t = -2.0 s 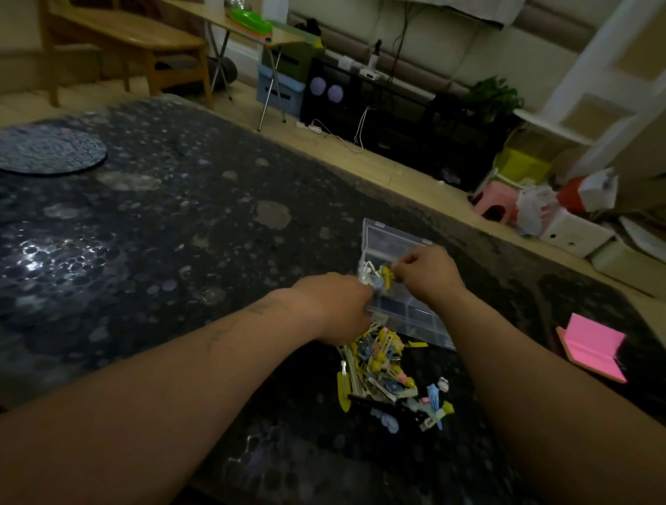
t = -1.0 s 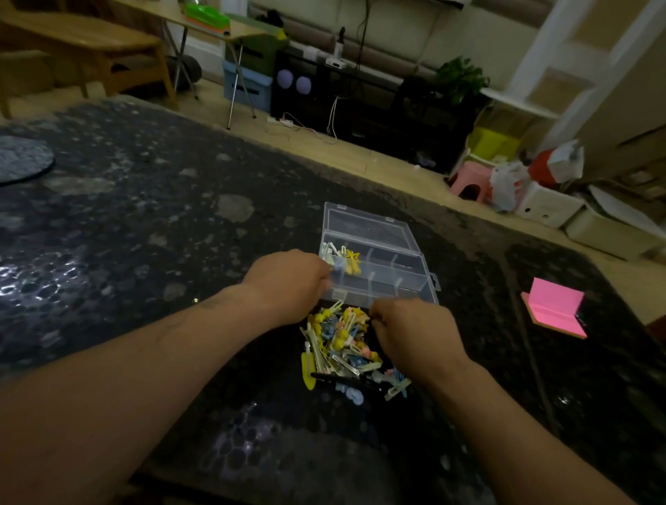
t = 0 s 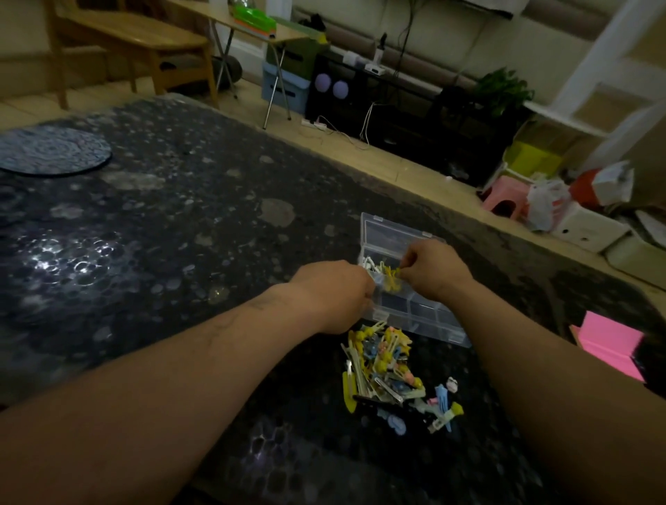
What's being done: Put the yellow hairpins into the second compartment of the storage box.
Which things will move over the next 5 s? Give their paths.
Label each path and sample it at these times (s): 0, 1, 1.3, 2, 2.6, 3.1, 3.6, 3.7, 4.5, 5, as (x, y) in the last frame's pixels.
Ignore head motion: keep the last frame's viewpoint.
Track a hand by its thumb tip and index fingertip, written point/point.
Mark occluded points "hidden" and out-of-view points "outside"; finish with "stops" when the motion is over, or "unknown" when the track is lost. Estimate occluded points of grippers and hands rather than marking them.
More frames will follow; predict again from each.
pale yellow hairpin: hidden hidden (410, 342) (414, 269) (398, 281) (398, 281) (398, 281) (398, 281) (398, 281) hidden
right hand: (405, 274)/(405, 275) (402, 331)/(400, 334) (419, 336)/(412, 331) (420, 265)/(421, 273) (417, 270)/(411, 278) (439, 323)/(431, 323) (406, 344)/(404, 342) (406, 342)/(404, 343) (405, 342)/(406, 344) (408, 263)/(408, 266)

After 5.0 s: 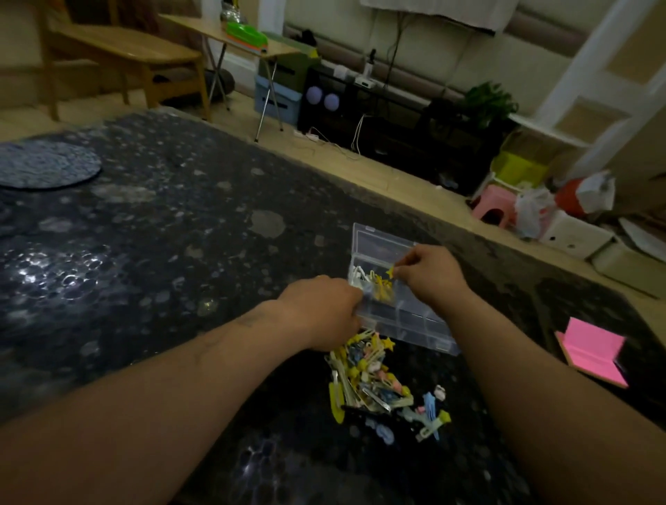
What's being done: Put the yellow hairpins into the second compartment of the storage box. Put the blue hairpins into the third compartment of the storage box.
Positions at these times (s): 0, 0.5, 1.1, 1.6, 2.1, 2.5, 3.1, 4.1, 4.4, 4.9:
yellow star hairpin: (390, 274) (401, 294) stops
yellow star hairpin: (388, 344) (388, 344) (387, 343) hidden hidden hidden (415, 274) (403, 293) stops
small white hairpin: (439, 393) (439, 393) (439, 393) (439, 393) (439, 393) (439, 393) (439, 393) (439, 393) (434, 386) (432, 344)
left hand: (362, 317)/(354, 312) (360, 319)/(351, 316) (361, 305)/(349, 314) (359, 303)/(348, 313) (358, 305)/(346, 316) (357, 305)/(348, 316) (357, 307)/(350, 314) (346, 322)/(362, 290) (356, 317)/(367, 287) (358, 313)/(347, 315)
right hand: (397, 273)/(396, 276) (424, 280)/(423, 281) (395, 336)/(387, 339) (401, 356)/(399, 360) (401, 352)/(390, 345) (402, 354)/(389, 345) (415, 274)/(412, 275) (455, 364)/(447, 357) (432, 382)/(439, 380) (433, 343)/(426, 335)

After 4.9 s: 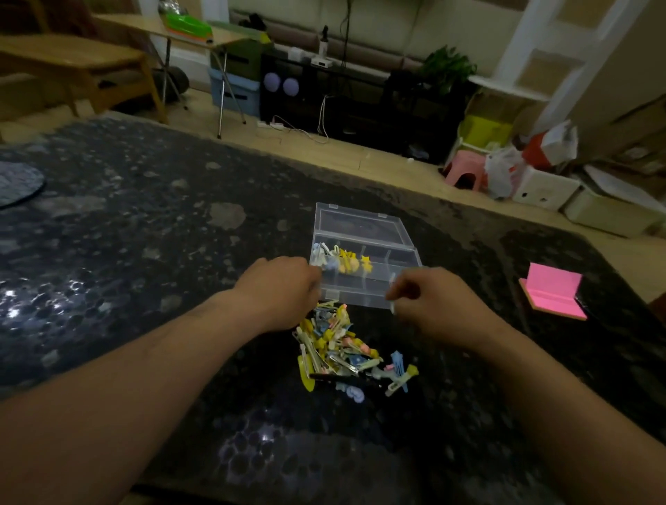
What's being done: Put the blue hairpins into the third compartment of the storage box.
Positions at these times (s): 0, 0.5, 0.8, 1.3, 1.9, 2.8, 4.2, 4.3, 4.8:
small white hairpin: (392, 305) (373, 261) (377, 269) stops
long blue hairpin: (398, 363) (398, 363) (398, 363) (398, 363) (393, 341) (362, 264) stops
left hand: (320, 287)/(311, 291) (318, 284)/(308, 292) (320, 284)/(311, 290) (322, 292)/(326, 280) (319, 296)/(323, 279) (322, 289)/(312, 292) (323, 306)/(320, 275) stops
right hand: (394, 304)/(387, 298) (378, 257)/(374, 257) (395, 247)/(391, 247) (399, 325)/(395, 319) (390, 321)/(391, 314) (369, 247)/(365, 250) (378, 358)/(382, 358) (378, 345)/(383, 351) (379, 335)/(369, 327)

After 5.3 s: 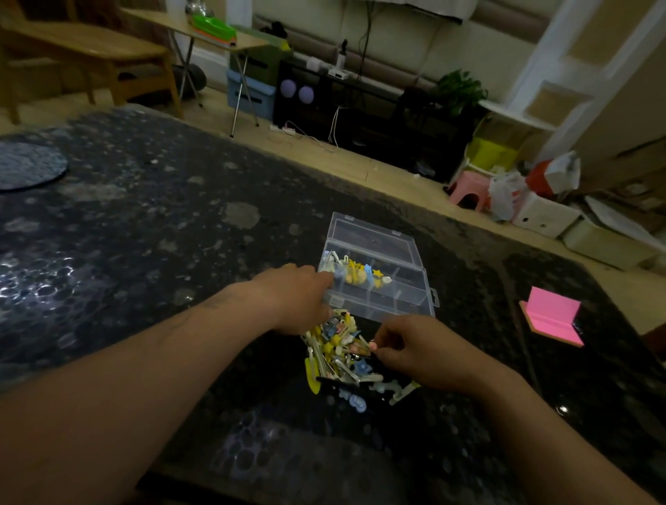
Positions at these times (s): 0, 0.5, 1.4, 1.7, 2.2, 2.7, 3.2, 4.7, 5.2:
pink and cream hairpin: (370, 346) (395, 249) (378, 278) stops
slim yellow hairpin: hidden hidden hidden hidden (352, 332) (406, 251) (389, 274) (392, 280) (392, 280)
light blue hairpin: hidden hidden hidden hidden hidden (362, 333) (362, 333) (363, 325) (407, 275)
right hand: (374, 351)/(375, 350) (395, 257)/(404, 274) (393, 277)/(396, 292) (353, 333)/(341, 311) (355, 330)/(359, 329) (409, 260)/(415, 263) (393, 275)/(407, 282) (364, 321)/(361, 317) (407, 270)/(412, 275)

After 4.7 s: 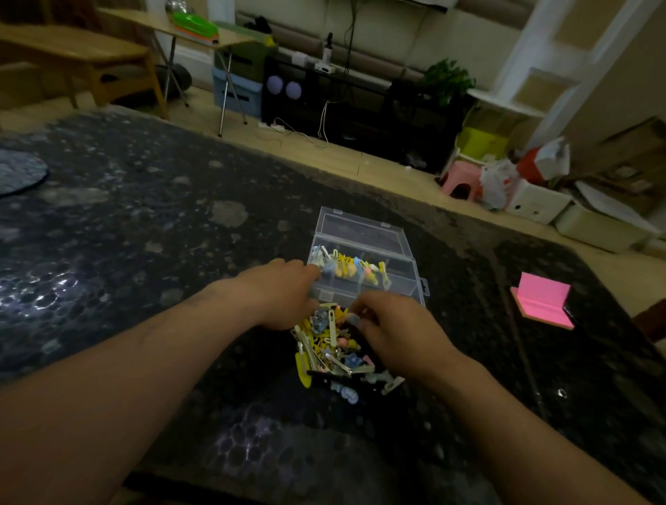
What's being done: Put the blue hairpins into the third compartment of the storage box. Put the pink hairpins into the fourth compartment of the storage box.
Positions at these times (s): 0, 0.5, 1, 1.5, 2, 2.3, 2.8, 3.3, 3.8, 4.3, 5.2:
light blue hairpin: (354, 318) (397, 267) (391, 275) stops
cream hairpin with yellow tip: (392, 385) (392, 385) (392, 385) (392, 385) (398, 382) (417, 289) (403, 269) (403, 282) stops
yellow hairpin: hidden (353, 318) (353, 318) (353, 318) (353, 318) (353, 318) (353, 318) (353, 318) (353, 318) (361, 329) (394, 260)
right hand: (354, 314)/(351, 310) (397, 261)/(402, 266) (402, 266)/(402, 273) (403, 319)/(396, 310) (397, 394)/(403, 382) (414, 296)/(414, 298) (402, 270)/(413, 276) (400, 262)/(415, 274) (360, 318)/(348, 309) (366, 320)/(367, 325) (399, 255)/(398, 254)

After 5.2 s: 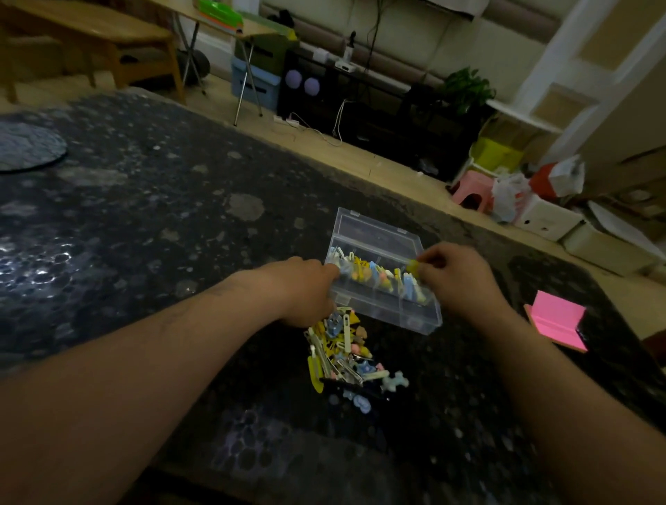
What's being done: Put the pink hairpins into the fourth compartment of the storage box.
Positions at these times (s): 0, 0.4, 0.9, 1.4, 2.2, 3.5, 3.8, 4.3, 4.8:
yellow hairpin: (413, 268) (397, 278) stops
peach flower hairpin: (360, 334) (360, 334) (360, 334) (360, 331) (413, 274) hidden hidden hidden hidden
pale blue flower hairpin: (394, 382) (394, 382) (394, 382) (394, 382) (394, 382) (390, 384) (407, 348) (418, 269) (417, 280)
left hand: (335, 302)/(338, 272) (334, 301)/(337, 272) (334, 305)/(336, 277) (332, 307)/(335, 277) (336, 304)/(337, 275) (350, 304)/(354, 270) (359, 314)/(366, 276) (350, 286)/(355, 254) (348, 276)/(349, 247)
right hand: (419, 263)/(417, 262) (406, 272)/(400, 275) (404, 299)/(394, 296) (362, 330)/(362, 327) (413, 274)/(413, 277) (392, 384)/(389, 373) (411, 353)/(408, 352) (414, 270)/(418, 268) (425, 268)/(421, 272)

